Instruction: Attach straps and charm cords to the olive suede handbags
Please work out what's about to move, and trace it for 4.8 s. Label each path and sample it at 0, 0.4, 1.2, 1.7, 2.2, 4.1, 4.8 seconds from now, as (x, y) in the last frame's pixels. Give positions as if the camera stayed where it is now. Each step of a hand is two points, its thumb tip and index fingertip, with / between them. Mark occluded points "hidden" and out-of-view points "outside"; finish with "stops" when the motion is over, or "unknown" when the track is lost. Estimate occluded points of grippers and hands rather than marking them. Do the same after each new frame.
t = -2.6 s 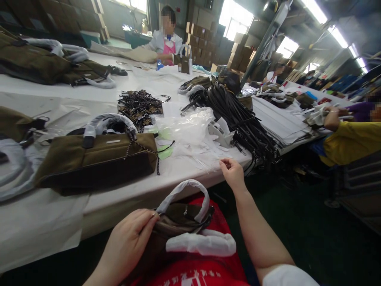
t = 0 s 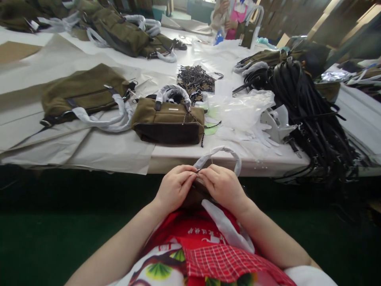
olive suede handbag: (196, 193) (191, 193) (194, 194) (192, 190) (196, 180) (196, 171) (200, 185)
coiled black leather strap: hidden hidden hidden hidden hidden (157, 76) (183, 146)
left hand: (194, 175)/(198, 178) (191, 170)/(196, 177) (190, 177)/(198, 177) (186, 171)/(187, 177) (183, 158)/(181, 167) (153, 71)/(149, 66) (173, 144)/(173, 140)
right hand: (202, 174)/(200, 177) (201, 181)/(201, 188) (195, 179)/(198, 189) (196, 176)/(196, 183) (193, 175)/(189, 176) (202, 163)/(198, 175) (203, 166)/(202, 176)

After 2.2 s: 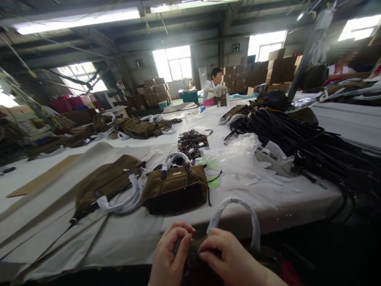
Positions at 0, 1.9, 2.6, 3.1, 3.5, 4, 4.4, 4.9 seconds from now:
olive suede handbag: (208, 262) (208, 249) (216, 274) (214, 276) (212, 280) (212, 285) outside outside
coiled black leather strap: hidden (162, 156) (189, 214) (199, 219) (194, 221) (201, 236) (199, 251) (190, 241)
left hand: (188, 235)/(189, 246) (158, 154)/(155, 153) (179, 216)/(179, 210) (194, 219)/(191, 215) (192, 224)/(188, 217) (198, 242)/(197, 239) (212, 265)/(210, 266) (193, 267)/(194, 248)
right hand: (205, 253)/(201, 256) (212, 233)/(213, 249) (212, 238)/(215, 253) (211, 233)/(212, 243) (207, 239)/(208, 244) (205, 247)/(215, 261) (208, 253)/(217, 265) (211, 254)/(214, 264)

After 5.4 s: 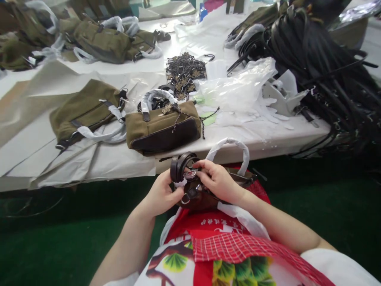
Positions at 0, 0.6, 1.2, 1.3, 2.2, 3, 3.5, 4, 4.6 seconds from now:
olive suede handbag: (205, 193) (203, 192) (203, 192) (203, 192) (203, 192) (203, 192) (203, 192) (211, 196) (213, 195)
coiled black leather strap: (185, 168) (194, 163) (198, 157) (198, 156) (197, 158) (191, 162) (195, 167) stops
left hand: (181, 186)/(190, 175) (192, 176)/(195, 165) (187, 165)/(193, 166) (186, 165)/(193, 160) (183, 165)/(191, 163) (189, 166)/(191, 168) (195, 165)/(194, 163) (207, 178)/(207, 182) (214, 185)/(215, 190)
right hand: (198, 173)/(192, 168) (211, 163)/(210, 168) (204, 170)/(200, 155) (201, 171)/(195, 161) (195, 177)/(187, 155) (197, 171)/(191, 156) (210, 166)/(205, 156) (216, 181)/(207, 163) (214, 175)/(210, 162)

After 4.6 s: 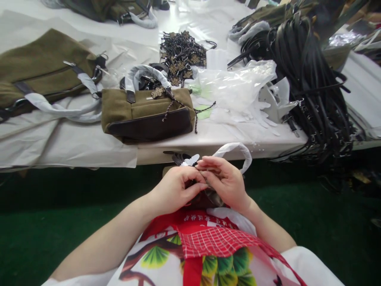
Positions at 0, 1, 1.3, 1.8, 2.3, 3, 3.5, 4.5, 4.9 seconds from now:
olive suede handbag: (201, 195) (199, 193) (199, 193) (199, 193) (198, 188) (193, 199) (187, 194) (184, 176) (178, 170)
coiled black leather strap: (185, 160) (179, 158) (178, 157) (179, 158) (185, 161) (169, 164) (179, 179) hidden hidden
left hand: (204, 185)/(204, 190) (199, 172)/(197, 180) (198, 172)/(195, 180) (196, 171)/(195, 180) (177, 153)/(174, 167) (172, 164)/(166, 161) (164, 177)/(169, 170) (187, 185)/(188, 178) (176, 184)/(180, 179)
right hand: (205, 174)/(203, 160) (205, 167)/(206, 178) (204, 166)/(205, 177) (199, 167)/(203, 177) (213, 206)/(214, 199) (205, 220)/(206, 221) (194, 214)/(195, 203) (198, 187)/(194, 190) (198, 176)/(196, 178)

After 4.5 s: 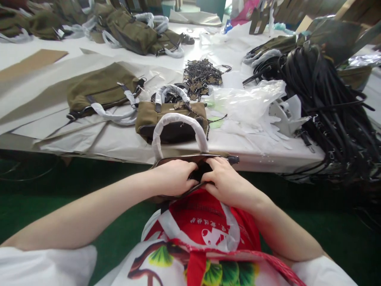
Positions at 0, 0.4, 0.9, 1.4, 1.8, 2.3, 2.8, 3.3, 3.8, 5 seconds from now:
olive suede handbag: (193, 175) (188, 169) (192, 169) (191, 163) (191, 158) (191, 162) stops
braided cord with gold charm: hidden hidden hidden hidden hidden (202, 79) (238, 166) (240, 170) (220, 176) (224, 183)
left hand: (196, 181)/(197, 177) (187, 177)/(190, 175) (176, 152)/(174, 155) (173, 140)/(170, 148) (173, 143)/(171, 149) (170, 141)/(169, 144) (224, 183)/(229, 179) (221, 179)/(223, 180) (217, 178)/(220, 176) (214, 168)/(213, 175)
right hand: (205, 184)/(201, 187) (206, 175)/(204, 177) (220, 134)/(213, 140) (207, 92)/(207, 90) (195, 98)/(199, 96) (211, 66)/(210, 71) (256, 145)/(256, 151) (264, 162)/(265, 166) (228, 176)/(225, 176) (223, 170)/(220, 178)

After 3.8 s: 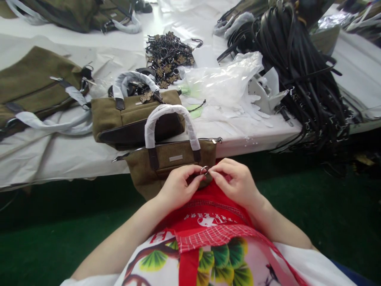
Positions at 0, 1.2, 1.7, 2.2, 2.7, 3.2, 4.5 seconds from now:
olive suede handbag: (170, 165) (170, 165) (171, 174) (166, 170) (174, 173) (177, 174) (157, 122)
olive suede handbag: (37, 87) (37, 87) (37, 87) (37, 87) (37, 87) (37, 87) (24, 91)
braided cord with gold charm: (206, 174) (210, 184) (205, 172) (200, 166) (202, 161) (203, 171) (177, 107)
left hand: (203, 177)/(206, 173) (196, 170)/(197, 177) (202, 139)/(195, 139) (194, 145)/(189, 147) (170, 150)/(167, 151) (147, 174)/(141, 167) (73, 129)/(67, 121)
right hand: (214, 174)/(211, 174) (206, 171)/(206, 179) (198, 158)/(200, 163) (194, 150)/(195, 155) (209, 152)/(205, 151) (209, 163)/(207, 154) (175, 101)/(177, 105)

